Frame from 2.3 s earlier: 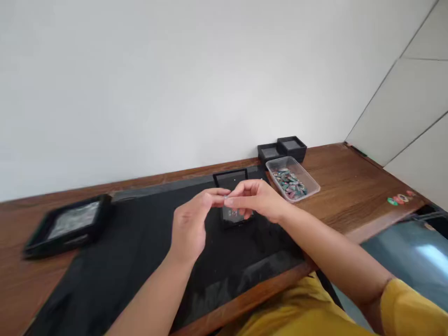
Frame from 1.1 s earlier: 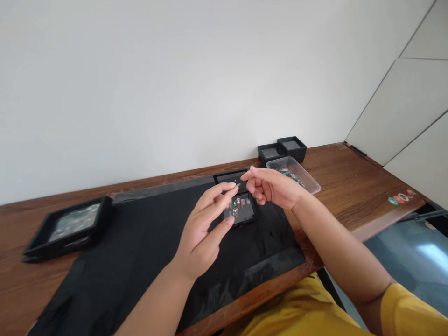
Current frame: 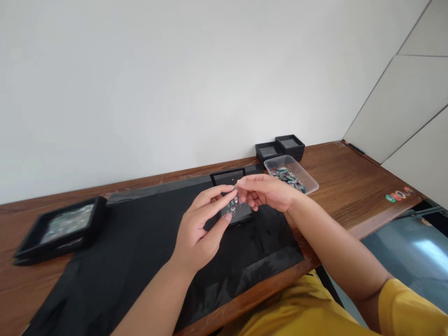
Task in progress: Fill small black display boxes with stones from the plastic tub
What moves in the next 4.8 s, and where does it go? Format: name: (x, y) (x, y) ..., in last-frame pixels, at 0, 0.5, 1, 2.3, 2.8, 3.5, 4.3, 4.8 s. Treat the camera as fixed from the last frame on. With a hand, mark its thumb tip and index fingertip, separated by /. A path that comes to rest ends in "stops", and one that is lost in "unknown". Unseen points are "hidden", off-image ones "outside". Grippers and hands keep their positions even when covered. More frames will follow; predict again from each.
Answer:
small dark green oval stone: (236, 186) (238, 179) (236, 199) hidden hidden hidden hidden hidden
left hand: (227, 209)/(240, 192) (226, 207)/(237, 195) (208, 193)/(215, 190) (223, 206)/(223, 210) (225, 203)/(220, 213) (226, 206)/(223, 213) (220, 207)/(216, 209) (221, 202)/(217, 212)
right hand: (231, 181)/(239, 194) (235, 177)/(237, 183) (235, 199)/(236, 201) (251, 215)/(252, 214) (252, 219)/(253, 215) (257, 213)/(258, 209) (249, 203)/(247, 207) (237, 215)/(236, 222)

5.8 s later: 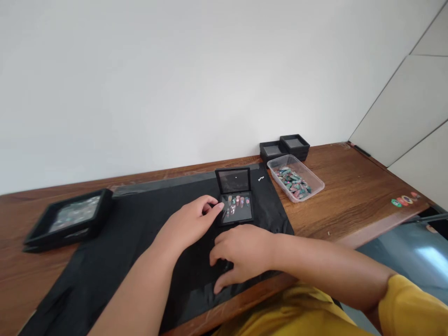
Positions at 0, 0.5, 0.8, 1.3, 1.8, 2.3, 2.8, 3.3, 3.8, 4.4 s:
left hand: (222, 203)/(218, 208) (221, 204)/(217, 207) (222, 204)/(218, 208) (223, 204)/(219, 207) (223, 204)/(218, 205) (223, 205)/(219, 207) (219, 204)/(220, 207) (226, 209)/(219, 205) (227, 209)/(218, 205) (228, 213)/(219, 205)
right hand: (213, 292)/(214, 266) (233, 256)/(222, 255) (234, 238)/(220, 238) (241, 205)/(238, 205) (244, 202)/(236, 206) (242, 213)/(235, 213) (243, 210)/(239, 215) (246, 212)/(238, 217) (244, 211)/(237, 215) (240, 210)/(235, 203)

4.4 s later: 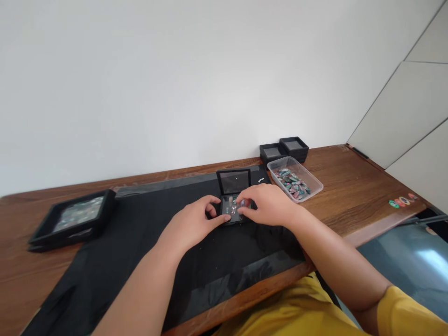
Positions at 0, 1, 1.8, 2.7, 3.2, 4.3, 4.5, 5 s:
teal and pink oval stone: hidden hidden hidden hidden hidden (269, 154) (239, 185) (228, 195)
left hand: (228, 214)/(220, 206) (228, 213)/(228, 211) (230, 208)/(229, 207) (232, 210)/(231, 209) (231, 213)/(230, 212) (236, 201)/(236, 199) (230, 197)/(240, 194) (233, 198)/(241, 206)
right hand: (241, 210)/(236, 204) (285, 180)/(285, 174) (288, 175)/(287, 177) (289, 189)/(286, 184) (285, 184)/(287, 185) (271, 156)/(269, 158) (241, 185)/(239, 187) (230, 196)/(228, 199)

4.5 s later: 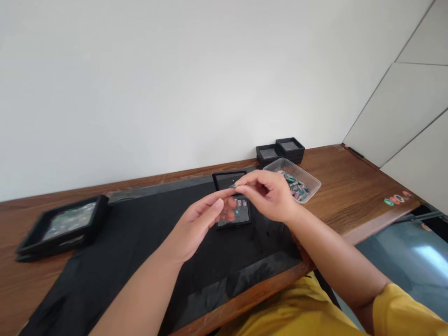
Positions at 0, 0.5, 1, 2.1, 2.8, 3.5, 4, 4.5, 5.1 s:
teal and pink oval stone: (234, 188) (223, 198) (222, 195) (208, 189) (222, 201) stops
left hand: (225, 200)/(236, 196) (228, 200)/(237, 209) (228, 199)/(229, 206) (214, 189)/(202, 211) (221, 197)/(217, 221) (224, 199)/(219, 213) (222, 202)/(218, 216) (223, 204)/(215, 220) (222, 198)/(217, 217)
right hand: (236, 187)/(234, 189) (225, 199)/(223, 202) (225, 195)/(227, 195) (237, 189)/(233, 180) (224, 198)/(226, 202) (220, 201)/(226, 207) (220, 206)/(226, 210) stops

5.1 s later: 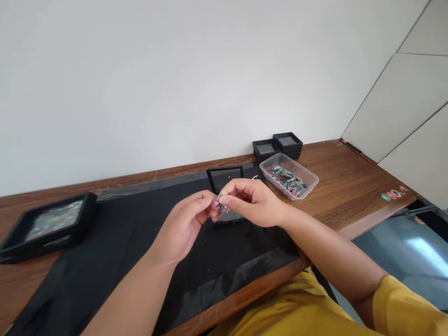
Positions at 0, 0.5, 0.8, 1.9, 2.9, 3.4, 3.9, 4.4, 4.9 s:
teal and pink oval stone: (218, 201) (217, 199) (215, 204) (213, 208) (216, 192) (215, 186) (217, 191) (220, 192) (219, 196)
left hand: (216, 195)/(212, 214) (219, 196)/(212, 212) (219, 197)/(211, 214) (217, 204)/(218, 216) (218, 194)/(209, 211) (220, 193)/(218, 202) (220, 195)/(218, 207) (221, 197)/(218, 205) (224, 202)/(216, 209)
right hand: (217, 203)/(220, 206) (215, 204)/(220, 205) (216, 206)/(219, 210) (216, 210)/(218, 212) (217, 191)/(221, 192) (214, 205)/(215, 182) (216, 204)/(216, 188) (218, 205)/(219, 189) (212, 213)/(220, 192)

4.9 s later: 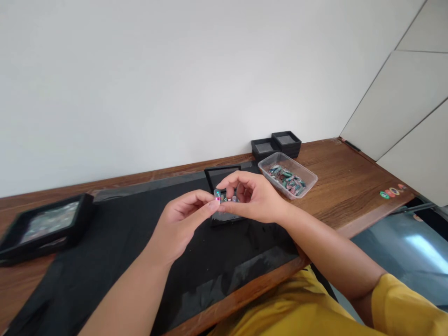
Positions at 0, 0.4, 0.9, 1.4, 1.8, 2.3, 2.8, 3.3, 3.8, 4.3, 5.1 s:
teal and pink oval stone: (218, 195) (216, 199) (217, 201) (237, 178) (238, 205) (243, 213) (240, 215) (238, 214) (238, 211) stops
left hand: (223, 201)/(215, 209) (221, 205)/(213, 214) (217, 203)/(214, 214) (197, 188)/(203, 194) (198, 192)/(203, 198) (219, 198)/(215, 204) (224, 212)/(224, 206) (225, 211)/(223, 210) (226, 212)/(224, 209) (225, 213)/(222, 211) (225, 212)/(221, 211)
right hand: (210, 213)/(219, 191) (209, 220)/(216, 194) (210, 220)/(216, 196) (234, 186)/(236, 174) (243, 214)/(237, 203) (247, 222)/(241, 211) (242, 224)/(238, 213) (240, 223)/(235, 211) (239, 217)/(236, 209) (237, 216)/(236, 210) (238, 213)/(236, 205)

